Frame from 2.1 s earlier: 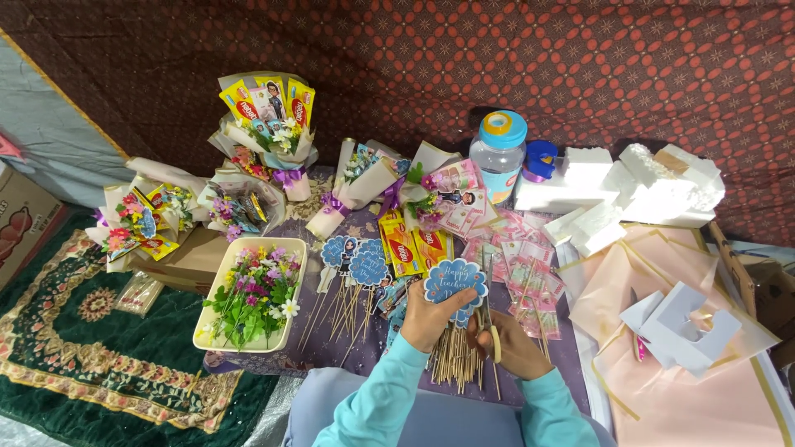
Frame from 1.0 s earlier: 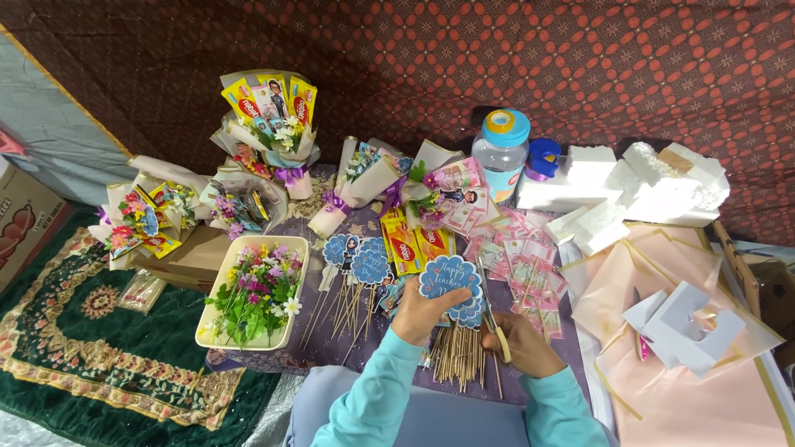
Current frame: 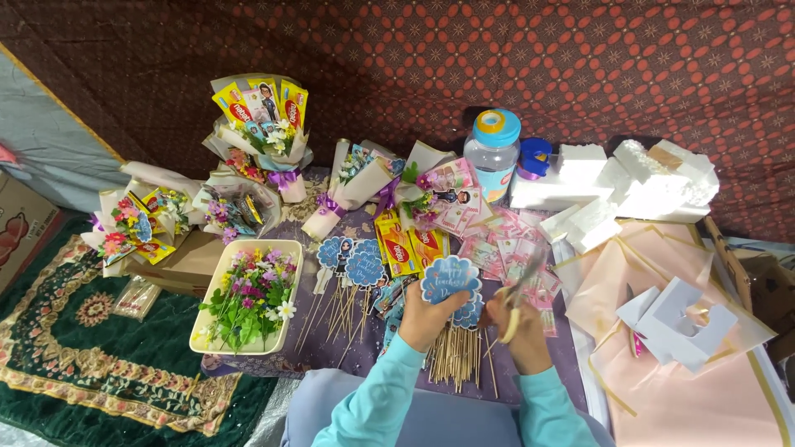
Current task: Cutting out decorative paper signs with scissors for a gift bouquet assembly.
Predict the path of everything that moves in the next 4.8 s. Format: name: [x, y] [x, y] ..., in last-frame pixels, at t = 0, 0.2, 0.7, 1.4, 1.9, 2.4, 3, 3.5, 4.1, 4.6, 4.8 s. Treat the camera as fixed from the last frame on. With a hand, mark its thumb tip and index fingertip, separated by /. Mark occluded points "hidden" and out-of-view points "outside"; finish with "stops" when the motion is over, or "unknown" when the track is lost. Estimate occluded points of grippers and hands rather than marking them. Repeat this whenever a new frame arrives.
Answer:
blue scalloped Happy Teacher's Day paper sign: [450, 279] [443, 276] [443, 276] [439, 275] [434, 275] [429, 274] [428, 274] [469, 288] [433, 265] [437, 272] [437, 272]
scissors with cream handles: [520, 293] [480, 310] [475, 311] [474, 309] [475, 316] [475, 319] [478, 318] [535, 290] [471, 317] stops
left hand: [467, 293]/[465, 282] [461, 284]/[460, 277] [464, 284]/[462, 274] [459, 283]/[457, 269] [452, 286]/[447, 279] [446, 287]/[441, 275] [447, 287]/[446, 272] [480, 302]/[474, 309] [448, 278]/[449, 276] [453, 284]/[448, 289] [453, 285]/[450, 288]
right hand: [486, 305]/[490, 308] [467, 329]/[462, 330] [457, 326]/[458, 332] [460, 328]/[467, 339] [462, 337]/[469, 342] [463, 343]/[477, 347] [466, 343]/[482, 347] [489, 300]/[500, 298] [463, 339]/[455, 337] [465, 342]/[464, 345] [464, 342]/[467, 348]

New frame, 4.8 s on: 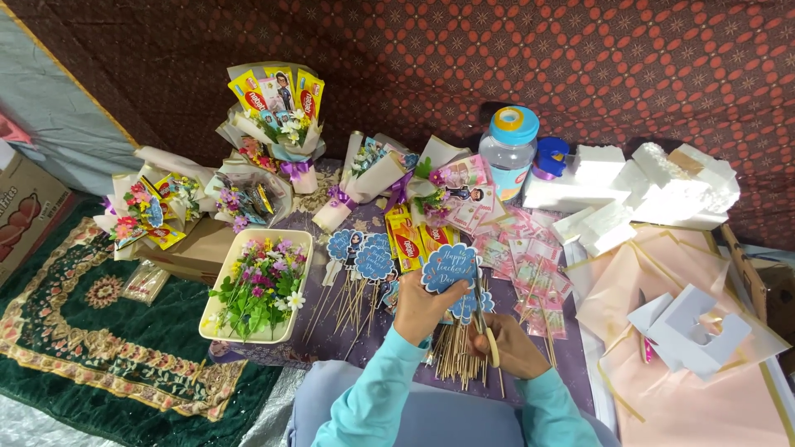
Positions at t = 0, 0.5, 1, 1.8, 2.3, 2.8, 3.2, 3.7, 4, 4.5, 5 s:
scissors with cream handles: [482, 318] [480, 322] [480, 322] [480, 324] [483, 326] [479, 329] [478, 329] [478, 329] [477, 328] [483, 329] [552, 302]
left hand: [467, 282]/[464, 285] [459, 288]/[454, 287] [461, 289]/[458, 287] [458, 291]/[454, 290] [461, 288]/[456, 287] [454, 292]/[448, 286] [453, 295]/[443, 290] [453, 295]/[446, 291] [453, 294]/[438, 292] [453, 276]/[453, 263] [478, 288]/[476, 283]
right hand: [476, 340]/[477, 346] [474, 350]/[489, 354] [479, 347]/[478, 351] [476, 352]/[490, 355] [485, 355]/[479, 356] [482, 359]/[489, 364] [482, 359]/[485, 364] [481, 358]/[486, 366] [478, 358]/[485, 365] [479, 363]/[466, 348] [496, 303]/[514, 300]

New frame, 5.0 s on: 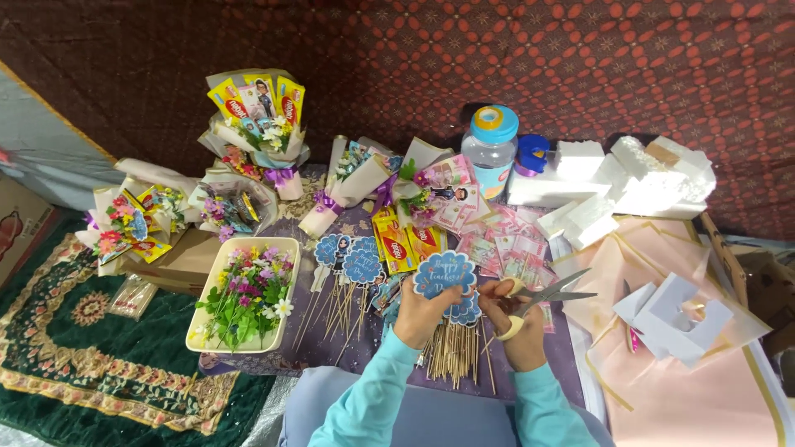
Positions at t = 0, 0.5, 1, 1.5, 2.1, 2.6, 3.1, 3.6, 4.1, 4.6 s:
blue scalloped Happy Teacher's Day paper sign: [443, 274] [464, 285] [466, 286] [459, 281] [434, 268] [435, 274] [434, 275] [435, 272] [432, 269] [428, 270]
scissors with cream handles: [534, 298] [540, 293] [544, 292] [543, 292] [475, 305] [469, 311] [468, 312] [471, 312] [472, 315] [471, 320]
left hand: [461, 287]/[459, 282] [479, 297]/[469, 282] [484, 298]/[480, 285] [496, 282]/[460, 277] [460, 275]/[451, 266] [461, 277]/[452, 267] [459, 277]/[452, 265] [460, 277]/[453, 265] [457, 279]/[451, 271] [449, 286]/[441, 272]
right hand: [480, 301]/[497, 297] [488, 297]/[499, 297] [497, 295]/[509, 293] [492, 293]/[506, 293] [459, 322]/[457, 325] [453, 326]/[452, 331] [453, 327]/[454, 333] [459, 331]/[463, 339] [461, 336]/[468, 344] [464, 345]/[483, 349]

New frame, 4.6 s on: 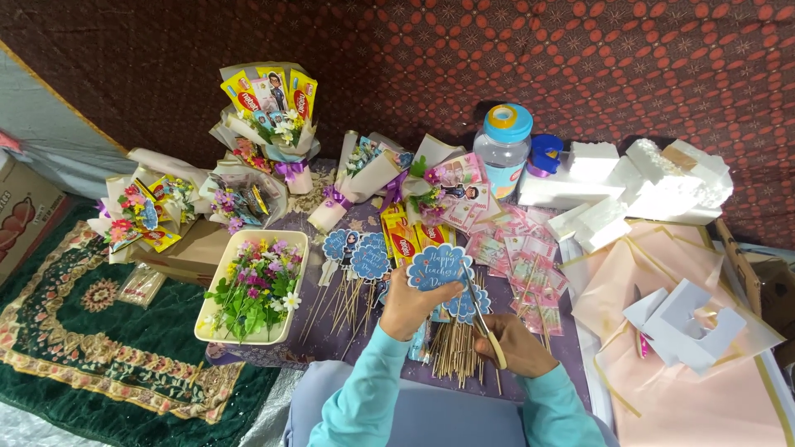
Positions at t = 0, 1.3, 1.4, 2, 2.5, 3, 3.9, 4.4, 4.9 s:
blue scalloped Happy Teacher's Day paper sign: [439, 268] [435, 266] [433, 265] [470, 287] [464, 273] [486, 289] [482, 268] [483, 277] [452, 277]
scissors with cream handles: [481, 319] [494, 330] [509, 325] [551, 299] [550, 294] [567, 286] [572, 286] [563, 291] [491, 313]
left hand: [460, 284]/[452, 270] [455, 284]/[421, 260] [455, 282]/[447, 273] [498, 305]/[499, 300] [483, 278]/[480, 299] [515, 289]/[497, 311] [487, 288]/[487, 291] [503, 294]/[494, 284] [468, 277]/[464, 280]
right hand: [473, 345]/[492, 349] [489, 355]/[481, 345] [489, 347]/[490, 340] [498, 308]/[512, 303] [502, 297]/[514, 301] [509, 287]/[527, 288] [522, 283]/[532, 291] [500, 291]/[521, 294] [480, 330]/[475, 331]

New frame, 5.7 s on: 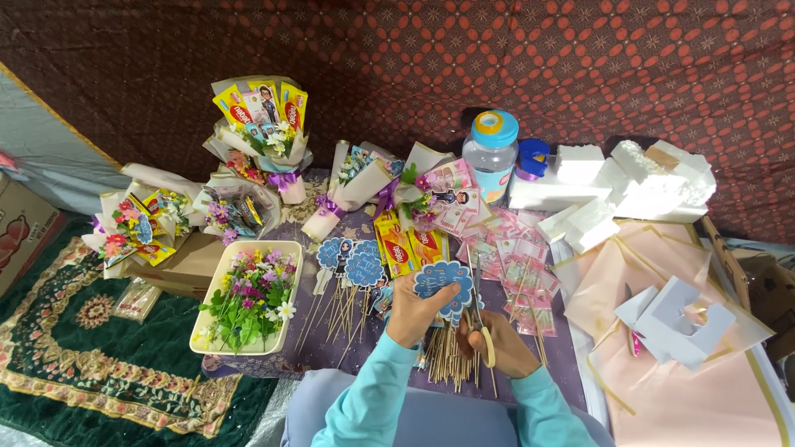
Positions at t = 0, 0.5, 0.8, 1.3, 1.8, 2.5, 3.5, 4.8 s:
blue scalloped Happy Teacher's Day paper sign: [442, 283] [439, 280] [436, 280] [430, 278] [428, 277] [426, 280] [436, 307] [450, 295]
scissors with cream handles: [479, 318] [478, 318] [475, 319] [472, 324] [471, 327] [471, 328] [478, 337] [478, 322]
left hand: [457, 283]/[460, 282] [453, 283]/[456, 281] [451, 284]/[452, 284] [442, 286]/[418, 257] [438, 284]/[434, 276] [435, 284]/[429, 289] [449, 304]/[436, 291] [464, 289]/[445, 295]
right hand: [470, 336]/[463, 339] [469, 339]/[468, 343] [470, 339]/[472, 346] [463, 347]/[476, 353] [463, 350]/[482, 355] [467, 356]/[487, 355] [486, 363]/[473, 366] [468, 340]/[469, 342]

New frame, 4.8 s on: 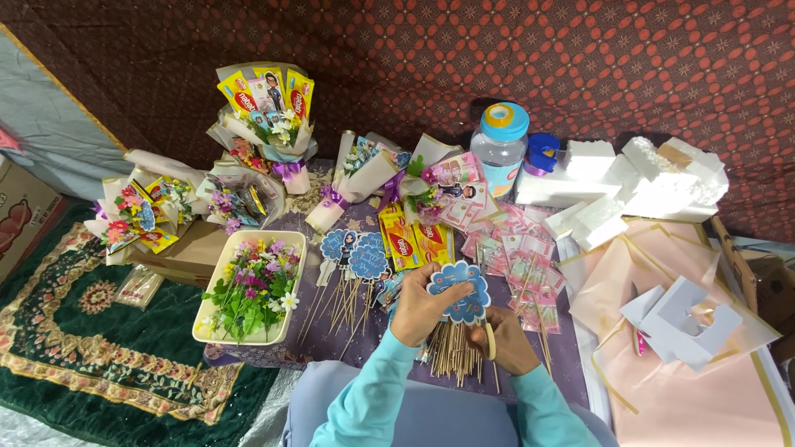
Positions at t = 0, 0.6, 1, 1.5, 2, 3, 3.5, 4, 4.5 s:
blue scalloped Happy Teacher's Day paper sign: [457, 291] [452, 290] [447, 288] [445, 289] [446, 297] [444, 304] [462, 288] [448, 274] [441, 279]
scissors with cream handles: [484, 318] [486, 318] [487, 318] [488, 319] [488, 321] [486, 320] [532, 294] [484, 311] [478, 317]
left hand: [471, 285]/[451, 291] [466, 285]/[453, 284] [460, 285]/[451, 280] [459, 286]/[451, 277] [459, 298]/[435, 267] [456, 308]/[432, 275] [475, 283]/[460, 291] [465, 279]/[454, 267] [461, 285]/[450, 270]
right hand: [474, 336]/[474, 338] [473, 336]/[478, 340] [474, 337]/[483, 340] [473, 338]/[494, 342] [480, 346]/[496, 345] [482, 349]/[498, 347] [485, 304]/[499, 304] [474, 331]/[470, 328] [471, 336]/[469, 340]

